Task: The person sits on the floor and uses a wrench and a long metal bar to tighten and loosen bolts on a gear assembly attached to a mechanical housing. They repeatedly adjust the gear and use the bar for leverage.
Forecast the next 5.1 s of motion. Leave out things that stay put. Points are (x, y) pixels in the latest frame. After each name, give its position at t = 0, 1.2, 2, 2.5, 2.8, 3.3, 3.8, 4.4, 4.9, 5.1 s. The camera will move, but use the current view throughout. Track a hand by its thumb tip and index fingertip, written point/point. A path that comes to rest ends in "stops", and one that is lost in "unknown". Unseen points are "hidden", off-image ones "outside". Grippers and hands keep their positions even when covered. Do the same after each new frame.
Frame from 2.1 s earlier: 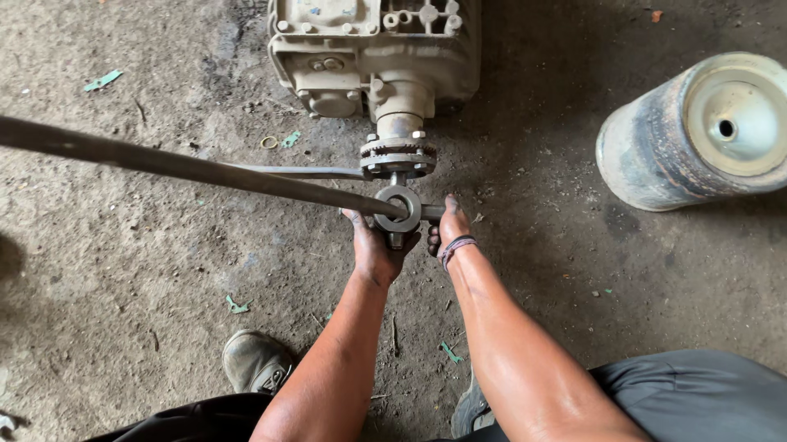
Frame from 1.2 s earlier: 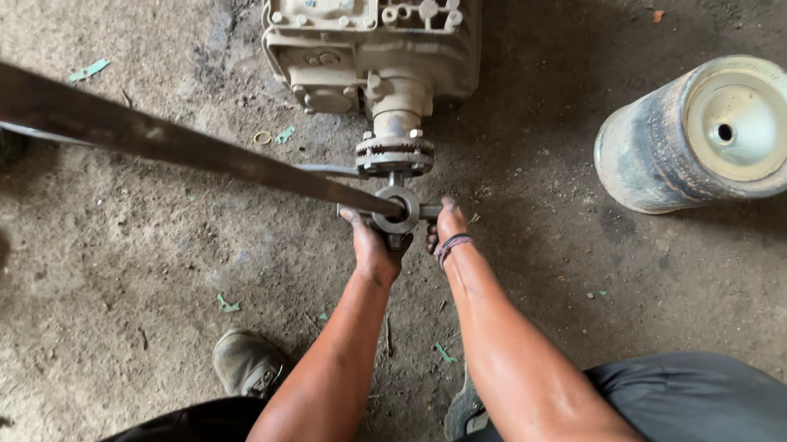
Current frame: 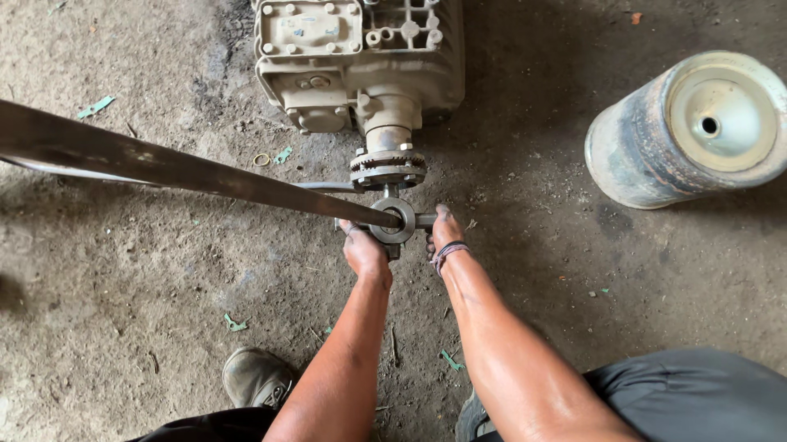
long straight round metal bar: (200, 176) (200, 188) (201, 188) (210, 175) (199, 207) (206, 210) (211, 210) (213, 215) (213, 221) (213, 225)
left hand: (339, 219)/(373, 230) (337, 219)/(365, 228) (337, 218)/(365, 229) (331, 213)/(368, 224) (329, 225)/(353, 233) (341, 224)/(355, 230) stops
right hand: (440, 204)/(430, 218) (437, 204)/(427, 221) (438, 204)/(426, 218) (437, 201)/(424, 220) (428, 205)/(422, 218) (432, 208)/(428, 228) stops

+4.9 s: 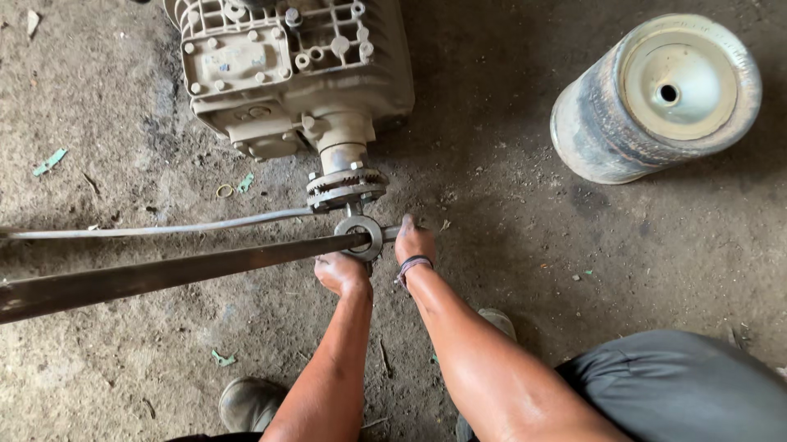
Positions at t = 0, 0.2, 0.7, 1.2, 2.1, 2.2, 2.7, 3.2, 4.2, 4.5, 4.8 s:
long straight round metal bar: (184, 269) (185, 273) (162, 267) (156, 274) (166, 267) (165, 267) (145, 273) (128, 280) (127, 286) (138, 288) (144, 286)

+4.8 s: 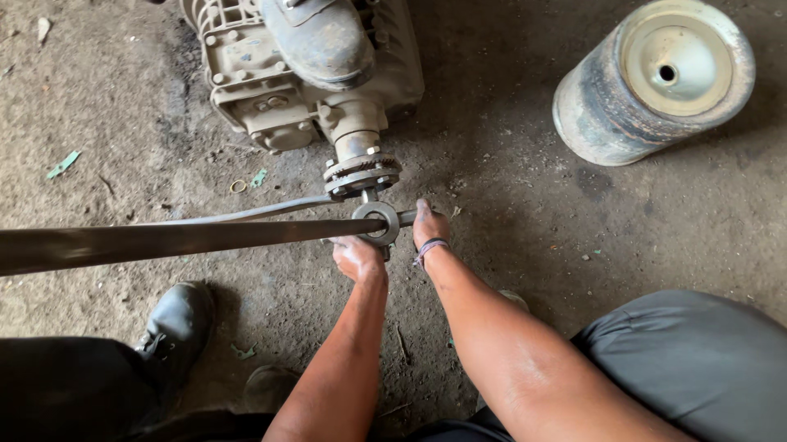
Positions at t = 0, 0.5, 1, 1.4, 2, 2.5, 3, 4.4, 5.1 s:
cross-shaped steel wrench with ring centre: (374, 223) (370, 224) (379, 219) (387, 232) (386, 242) (387, 243) (387, 243) (381, 229) (387, 225)
long straight round metal bar: (192, 239) (122, 146) stops
left hand: (331, 233)/(352, 236) (325, 231)/(354, 239) (356, 205)/(343, 209) (387, 182)/(359, 197) (366, 180)/(362, 188) (351, 176)/(355, 171) (351, 176)/(354, 170) (357, 180)/(365, 191) (374, 194)/(378, 199)
right hand: (420, 199)/(418, 222) (382, 211)/(376, 217) (383, 223)/(382, 227) (390, 224)/(389, 228) (387, 243)/(391, 233) (395, 243)/(395, 238) (394, 243)/(397, 245) (388, 229)/(396, 224) (388, 227)/(397, 226)

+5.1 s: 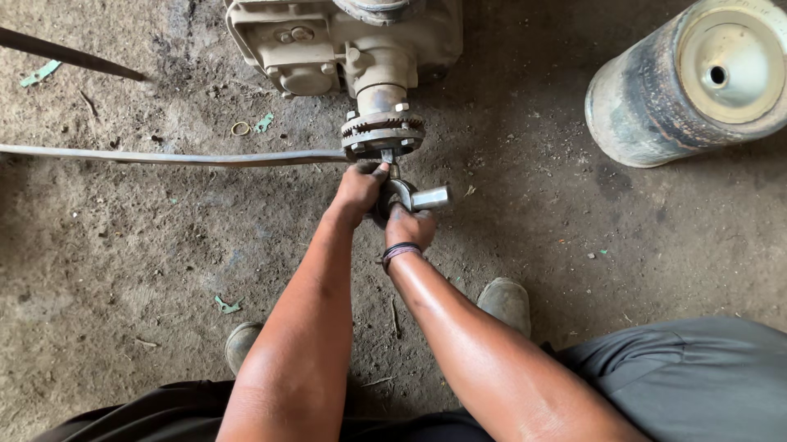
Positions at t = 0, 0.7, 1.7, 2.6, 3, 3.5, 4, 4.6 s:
cross-shaped steel wrench with ring centre: (393, 201) (390, 188) (383, 183) (388, 185) (388, 184) (389, 184) (391, 181) (389, 175)
long straight round metal bar: (71, 56) (71, 56) (71, 56) (201, 188) (237, 186) (232, 190) (178, 188) (176, 181)
left hand: (385, 165)/(386, 171) (353, 193)/(370, 200) (352, 191)/(362, 183) (353, 191)/(366, 188) (358, 191)/(370, 182) (363, 192)/(374, 187) (362, 195)/(370, 193) (365, 187)/(378, 194)
right hand: (396, 204)/(404, 204) (390, 182)/(396, 184) (401, 171)/(405, 189) (411, 162)/(416, 189) (408, 163)/(416, 192) (410, 163)/(419, 191) (408, 159)/(423, 187) (407, 154)/(426, 186)

